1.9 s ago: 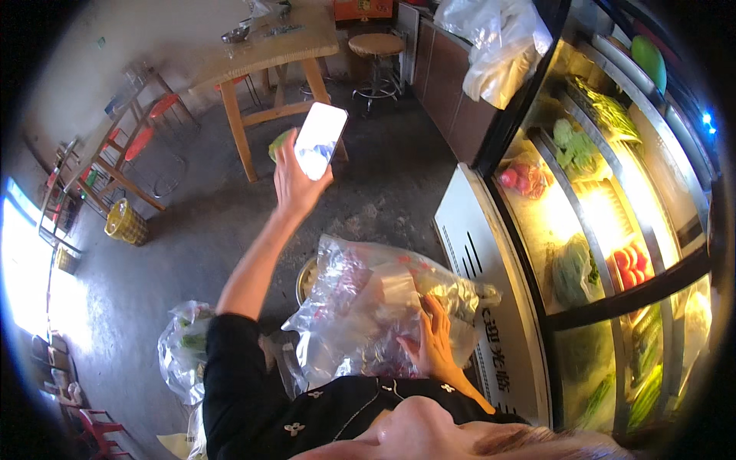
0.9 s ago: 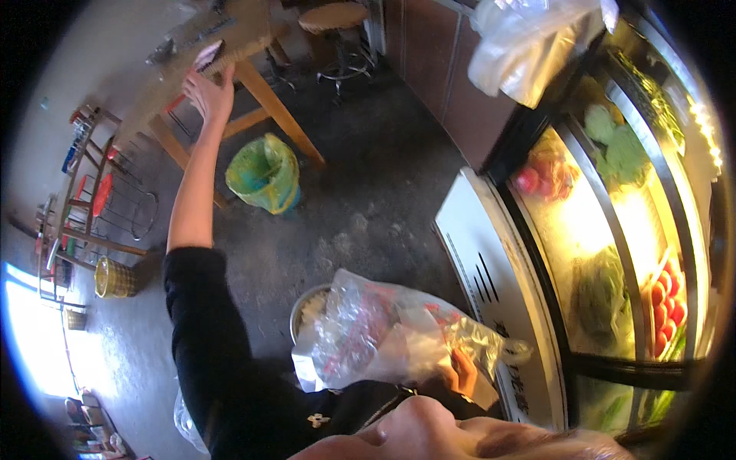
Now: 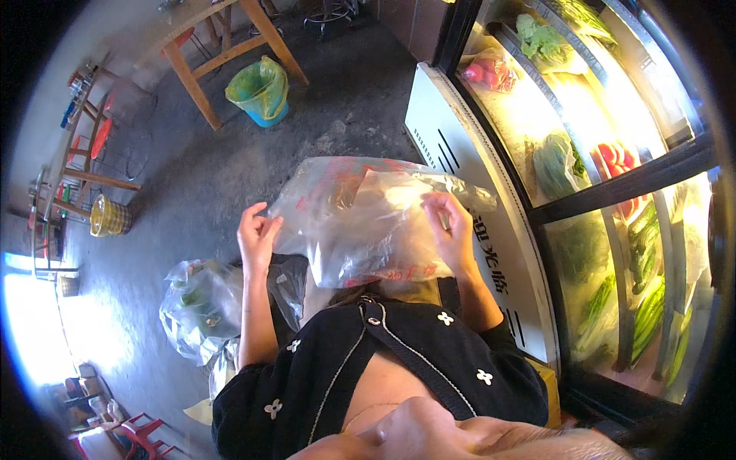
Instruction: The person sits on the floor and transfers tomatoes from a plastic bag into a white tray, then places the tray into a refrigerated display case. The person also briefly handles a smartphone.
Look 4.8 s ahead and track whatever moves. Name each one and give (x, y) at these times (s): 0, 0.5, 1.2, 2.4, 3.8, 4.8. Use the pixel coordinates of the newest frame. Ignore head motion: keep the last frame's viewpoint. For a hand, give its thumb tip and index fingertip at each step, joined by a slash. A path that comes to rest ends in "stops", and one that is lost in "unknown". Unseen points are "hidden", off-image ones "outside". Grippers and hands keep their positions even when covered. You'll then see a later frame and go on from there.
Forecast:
clear plastic bags with red print: (368, 224) (373, 232) (439, 196) (443, 176) (369, 226) (374, 209)
left hand: (280, 217)/(265, 204) (298, 259)/(292, 253) (352, 197)/(351, 183) (385, 203)/(456, 221) (354, 164)/(346, 158) (261, 115)/(278, 97)
right hand: (427, 208)/(427, 204) (420, 251)/(422, 234) (522, 157)/(512, 137) (512, 159)/(475, 115) (445, 221)/(440, 211) (446, 153)/(437, 106)

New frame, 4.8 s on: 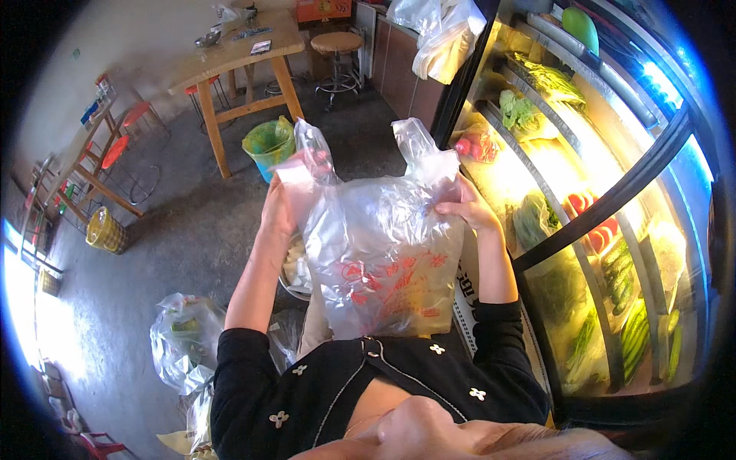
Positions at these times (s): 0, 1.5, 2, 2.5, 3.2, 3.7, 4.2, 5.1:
clear plastic bags with red print: (379, 253) (373, 252) (381, 258) (380, 254) (379, 270) (378, 276) (376, 266) (366, 267)
left hand: (295, 163)/(308, 151) (329, 142)/(331, 155) (353, 181)/(353, 177) (340, 190)/(340, 188) (323, 201)/(313, 188) (344, 189)/(345, 204) (335, 193)/(342, 186) (337, 168)/(332, 164)
right hand: (439, 208)/(433, 171) (389, 197)/(386, 120) (372, 138)/(374, 140) (376, 123)/(378, 125) (352, 268)/(356, 243) (328, 324)/(320, 308) (334, 312)/(328, 300) (405, 261)/(417, 240)

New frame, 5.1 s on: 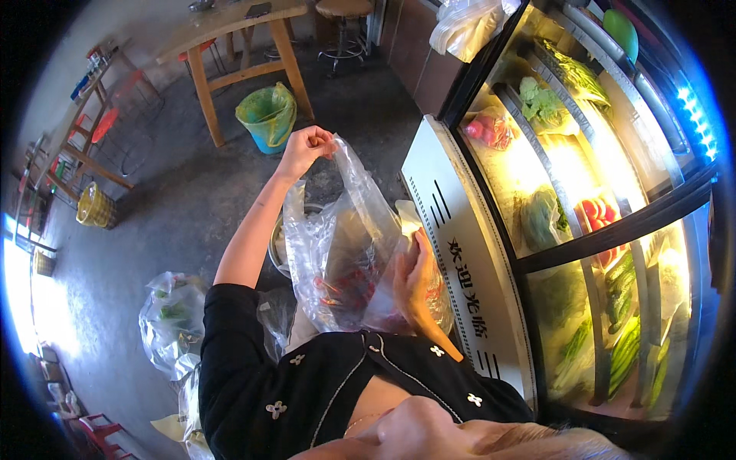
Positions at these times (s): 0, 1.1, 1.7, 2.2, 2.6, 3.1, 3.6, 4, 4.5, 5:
left hand: (336, 145)/(330, 141) (382, 170)/(376, 128) (369, 167)/(365, 146) (356, 132)/(358, 150) (338, 123)/(345, 137) (332, 126)/(329, 136) (331, 131)/(330, 141) (357, 265)/(351, 249) (362, 291)/(358, 279) (283, 250)/(279, 240)
right hand: (405, 255)/(420, 233) (384, 140)/(389, 144) (385, 141)/(390, 145) (383, 133)/(387, 136) (359, 180)/(377, 150) (373, 210)/(398, 180) (383, 227)/(403, 198) (420, 207)/(418, 219) (412, 202)/(409, 197) (390, 139)/(391, 141)

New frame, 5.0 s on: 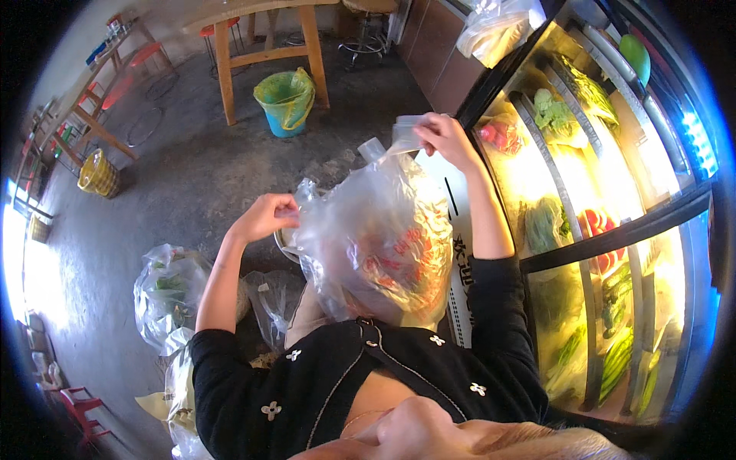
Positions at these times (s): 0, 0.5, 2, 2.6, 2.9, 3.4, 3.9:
clear plastic bags with red print: (377, 242) (371, 245) (362, 168) (353, 116) (386, 113) (408, 108) (374, 160)
left hand: (298, 226)/(294, 216) (300, 215)/(296, 208) (266, 53)/(268, 52) outside outside (321, 72)/(308, 51) (307, 124)/(321, 122)
right hand: (416, 130)/(416, 132) (374, 156)/(375, 157) (457, 44)/(455, 39) outside (567, 14)/outside (548, 14)/(539, 9) (523, 85)/(473, 75)

